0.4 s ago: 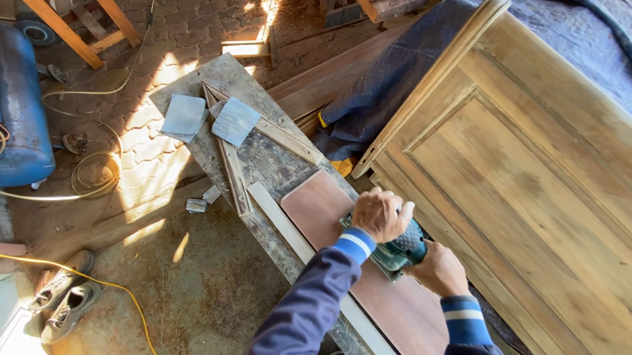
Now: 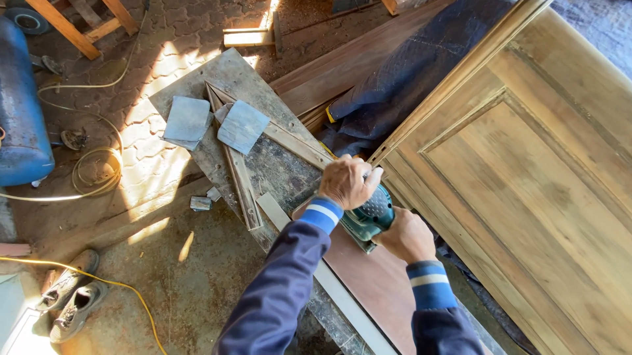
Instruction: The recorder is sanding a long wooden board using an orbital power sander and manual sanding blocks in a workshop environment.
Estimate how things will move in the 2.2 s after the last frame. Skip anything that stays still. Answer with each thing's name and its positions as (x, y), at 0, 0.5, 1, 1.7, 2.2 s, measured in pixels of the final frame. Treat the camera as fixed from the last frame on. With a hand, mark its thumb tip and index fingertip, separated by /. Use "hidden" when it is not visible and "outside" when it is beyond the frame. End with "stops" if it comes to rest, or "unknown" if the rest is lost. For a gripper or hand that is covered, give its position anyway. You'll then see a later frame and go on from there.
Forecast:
teal orbital power sander: (366, 214) (362, 211) (479, 319) outside outside
left hand: (379, 168)/(365, 178) (372, 174)/(360, 180) (503, 284)/(477, 283) outside/(513, 345) (506, 318)/(497, 283)
right hand: (373, 238)/(384, 222) (379, 241)/(380, 229) (478, 339)/(484, 326) outside outside

